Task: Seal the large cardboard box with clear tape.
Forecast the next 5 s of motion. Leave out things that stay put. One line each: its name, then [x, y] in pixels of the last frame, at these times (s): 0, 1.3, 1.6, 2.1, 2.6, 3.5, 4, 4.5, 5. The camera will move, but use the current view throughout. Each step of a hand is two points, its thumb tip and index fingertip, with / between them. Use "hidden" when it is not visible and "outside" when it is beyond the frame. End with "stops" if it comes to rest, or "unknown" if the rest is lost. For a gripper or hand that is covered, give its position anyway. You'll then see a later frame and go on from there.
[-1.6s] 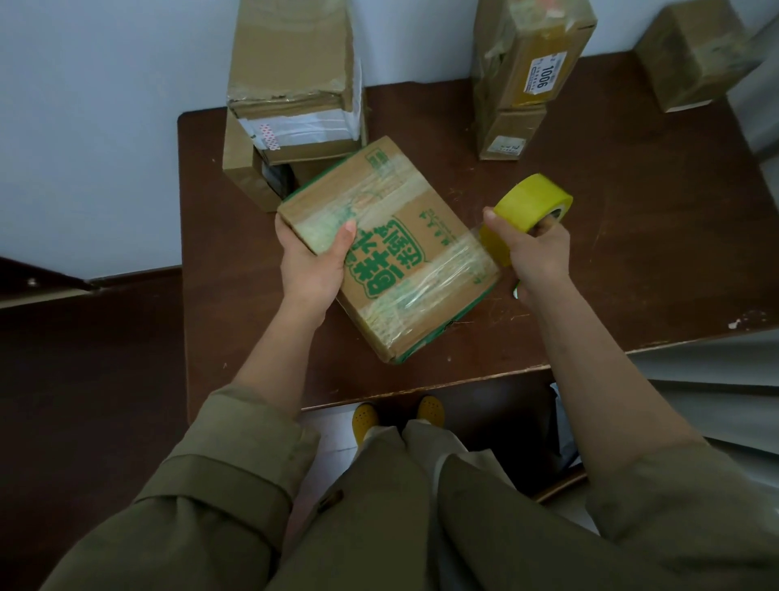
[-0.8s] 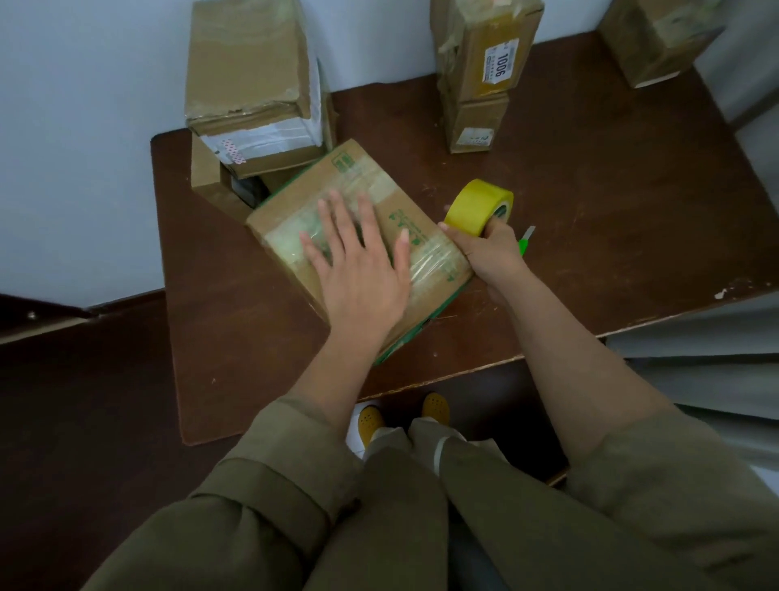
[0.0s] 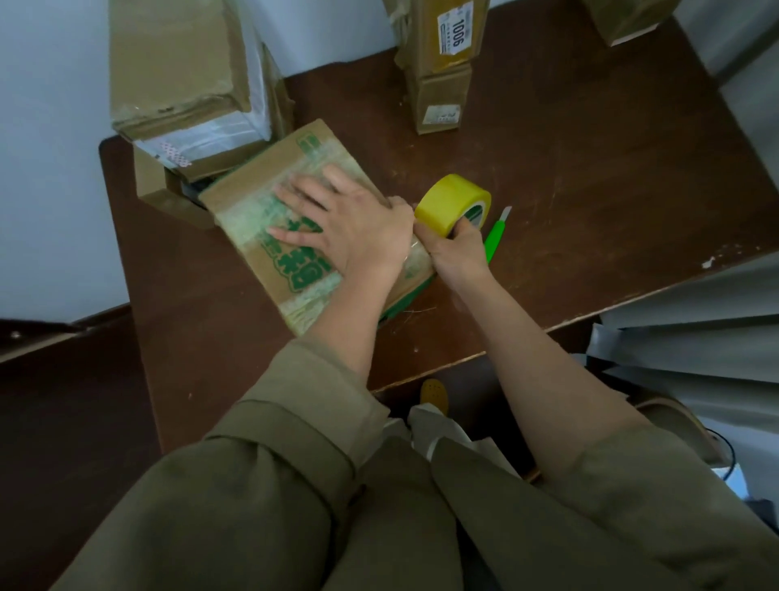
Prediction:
large cardboard box with green print: [316, 232] [300, 225] [319, 226] [323, 221] [324, 219] [323, 214] [317, 205] [313, 221] [293, 237]
yellowish roll of clear tape: [453, 207] [356, 230] [453, 130] [455, 161] [451, 168] [457, 176] [456, 179] [445, 190] [365, 197]
left hand: [393, 199]/[334, 187] [294, 203]/[200, 209] [291, 208]/[198, 204] [295, 203]/[199, 195] [298, 196]/[202, 189] [348, 176]/[292, 172] [388, 158]/[294, 166] [366, 175]/[277, 152] [286, 206]/[208, 183]
right hand: [407, 220]/[412, 217] [311, 248]/[324, 232] [411, 136]/[423, 132] [421, 153]/[430, 155] [410, 177]/[421, 177] [411, 182]/[409, 186] [413, 186]/[411, 195] [416, 149]/[411, 182] [312, 198]/[326, 237]

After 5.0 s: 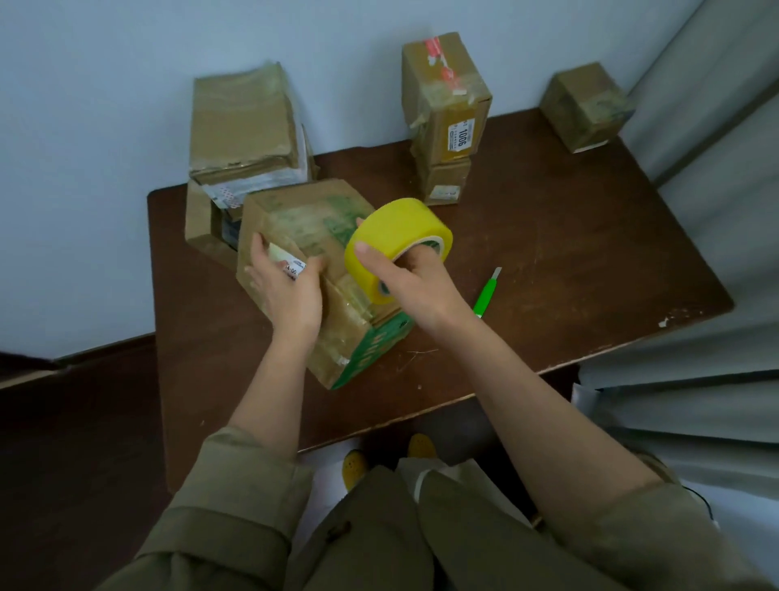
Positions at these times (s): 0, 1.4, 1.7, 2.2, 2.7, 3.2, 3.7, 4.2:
yellowish roll of clear tape: [398, 247] [388, 252] [423, 225] [427, 212] [402, 187] [433, 227] [428, 243] [432, 250]
left hand: [327, 252]/[260, 230] [290, 281]/[251, 291] [287, 286]/[257, 289] [285, 286]/[256, 287] [283, 282]/[253, 289] [282, 282]/[254, 289] [286, 284]/[257, 286] [341, 277]/[295, 259]
right hand: [358, 245]/[366, 275] [344, 246]/[361, 262] [393, 219]/[401, 228] [389, 218]/[398, 230] [353, 219]/[363, 222] [395, 235]/[408, 248] [392, 254]/[396, 260] [393, 262]/[396, 275]

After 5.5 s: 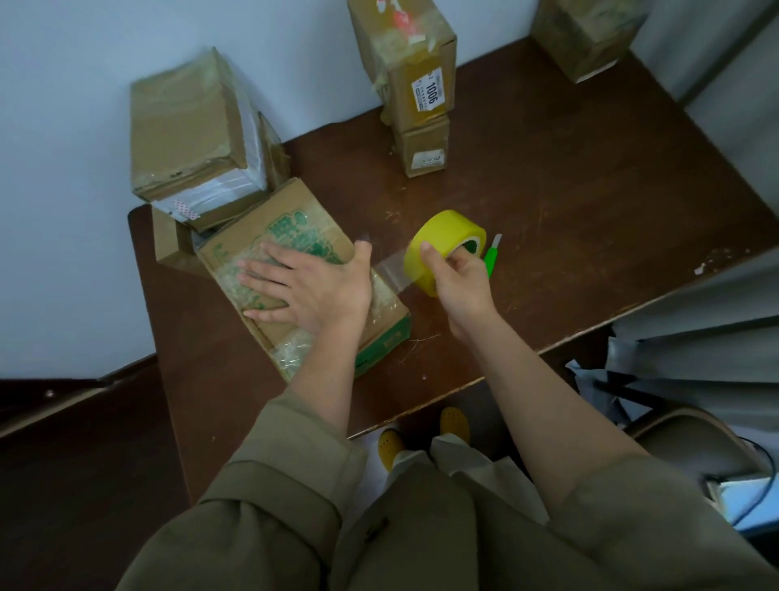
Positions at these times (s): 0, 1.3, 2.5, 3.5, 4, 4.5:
large cardboard box with green print: [304, 278] [339, 313] stops
yellowish roll of clear tape: [446, 250] [413, 204] [419, 194] [409, 188] [437, 164] [426, 142]
green utility knife: [492, 257] [492, 255] [475, 263] [457, 277] [462, 310] [462, 310]
left hand: [365, 244]/[263, 248] [422, 221]/[406, 218] [415, 213]/[410, 210] [413, 207]/[403, 200] [423, 196]/[415, 167] [404, 205]/[372, 170]
right hand: [420, 251]/[421, 261] [474, 252]/[499, 261] [496, 264]/[483, 257] [463, 274]/[458, 275] [478, 194]/[451, 212] [406, 176]/[406, 160]

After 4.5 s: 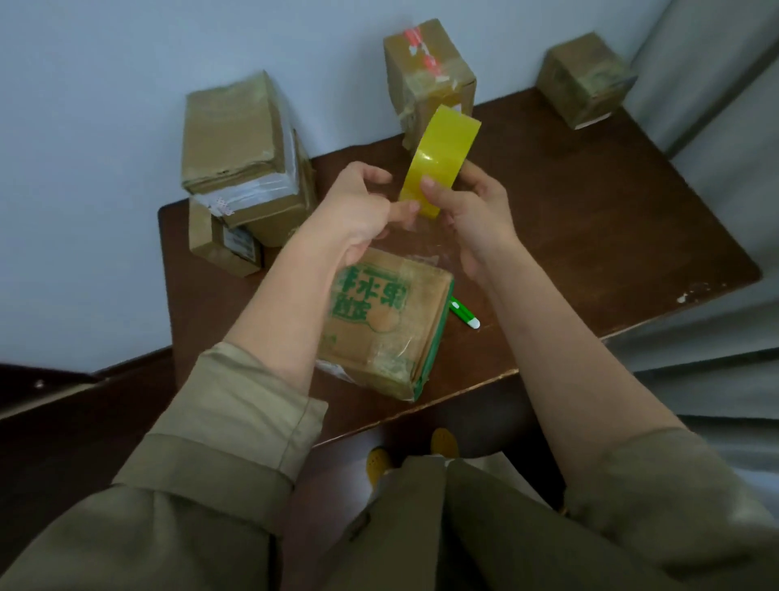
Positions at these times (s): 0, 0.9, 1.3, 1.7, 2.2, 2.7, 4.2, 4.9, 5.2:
large cardboard box with green print: [371, 319] [371, 319] [371, 319] [371, 319] [334, 318] [360, 280] [347, 285] [338, 286] [345, 288]
yellowish roll of clear tape: [439, 161] [200, 363] [223, 365] [211, 375] [206, 363] stops
left hand: [418, 213]/[391, 182] [233, 403]/[222, 412] [248, 403]/[205, 418] [158, 395]/[162, 391] [261, 252]/[255, 262] [249, 191]/[244, 225] [305, 245]/[294, 238] stops
right hand: [422, 188]/[423, 175] [213, 411]/[207, 375] [234, 410]/[235, 380] [212, 384]/[222, 375] [359, 244]/[376, 219] [470, 215]/[457, 235] [363, 243]/[387, 210] [359, 245]/[371, 217] [350, 233]/[361, 201]

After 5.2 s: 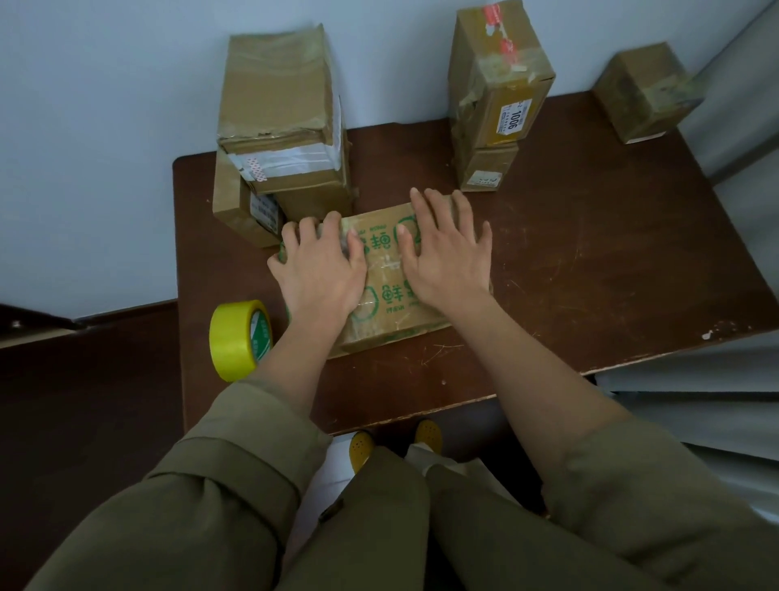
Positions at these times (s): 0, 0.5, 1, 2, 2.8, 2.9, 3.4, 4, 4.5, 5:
large cardboard box with green print: [383, 278] [379, 277] [393, 277] [383, 295] [375, 273] [381, 256] [384, 284] [502, 268] [656, 235] [639, 202]
left hand: [347, 228]/[333, 217] [344, 230]/[333, 220] [327, 237]/[310, 223] [307, 261]/[295, 288] [222, 223]/[247, 239] [200, 218]/[250, 231] [270, 202]/[277, 243] [425, 134]/[423, 192] [643, 101]/[622, 154] [663, 93]/[582, 164]
right hand: [404, 223]/[417, 189] [404, 176]/[416, 199] [430, 192]/[444, 204] [423, 235]/[441, 212] [495, 161]/[486, 188] [508, 153]/[501, 180] [512, 210]/[492, 247] [638, 239]/[625, 252] outside/[752, 217] [750, 176]/[750, 155]

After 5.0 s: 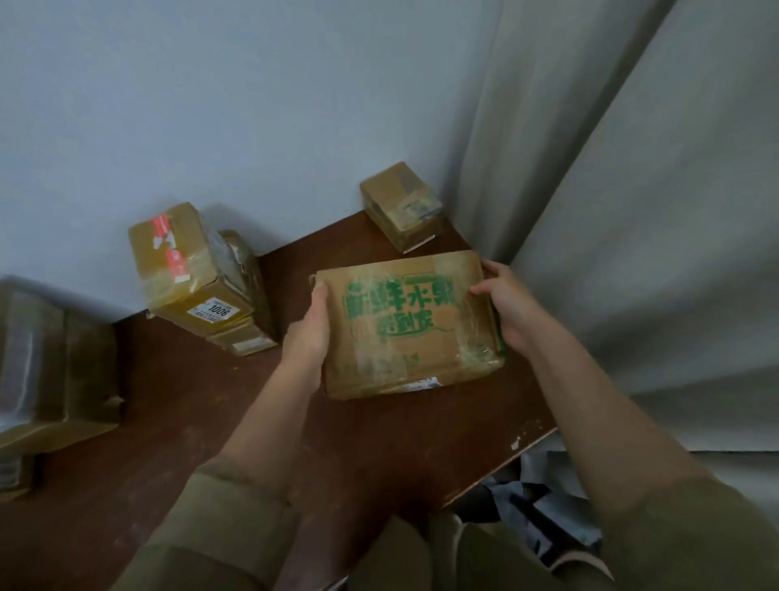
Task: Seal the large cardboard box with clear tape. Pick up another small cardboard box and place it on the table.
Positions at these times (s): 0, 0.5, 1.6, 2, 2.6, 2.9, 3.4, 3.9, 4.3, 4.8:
large cardboard box with green print: [408, 323] [379, 309] [370, 282] [380, 238] [387, 208] stops
small plain taped cardboard box: [403, 207] [403, 207] [409, 197] [414, 175] [418, 141] [428, 133] stops
cardboard box with red tape and 1006 label: [191, 271] [191, 271] [191, 271] [191, 271] [191, 271] [191, 271] [191, 271] [211, 262] [161, 285] [95, 316]
small narrow cardboard box with white label: [247, 319] [247, 319] [247, 319] [247, 319] [247, 319] [247, 319] [247, 319] [246, 334] [198, 360] [107, 403]
left hand: [320, 268]/[325, 314] [308, 274]/[296, 320] [306, 262]/[299, 303] [357, 239]/[332, 244] [352, 223]/[326, 226] [313, 237]/[318, 233] outside outside outside outside
right hand: [472, 290]/[477, 261] [445, 217]/[445, 222] [450, 179]/[444, 185] [476, 144]/[454, 165] [469, 107]/[477, 130] [415, 144]/[410, 137] [186, 285]/[190, 270] [195, 348]/[260, 280] [153, 368]/[206, 314] [59, 422]/[142, 346]

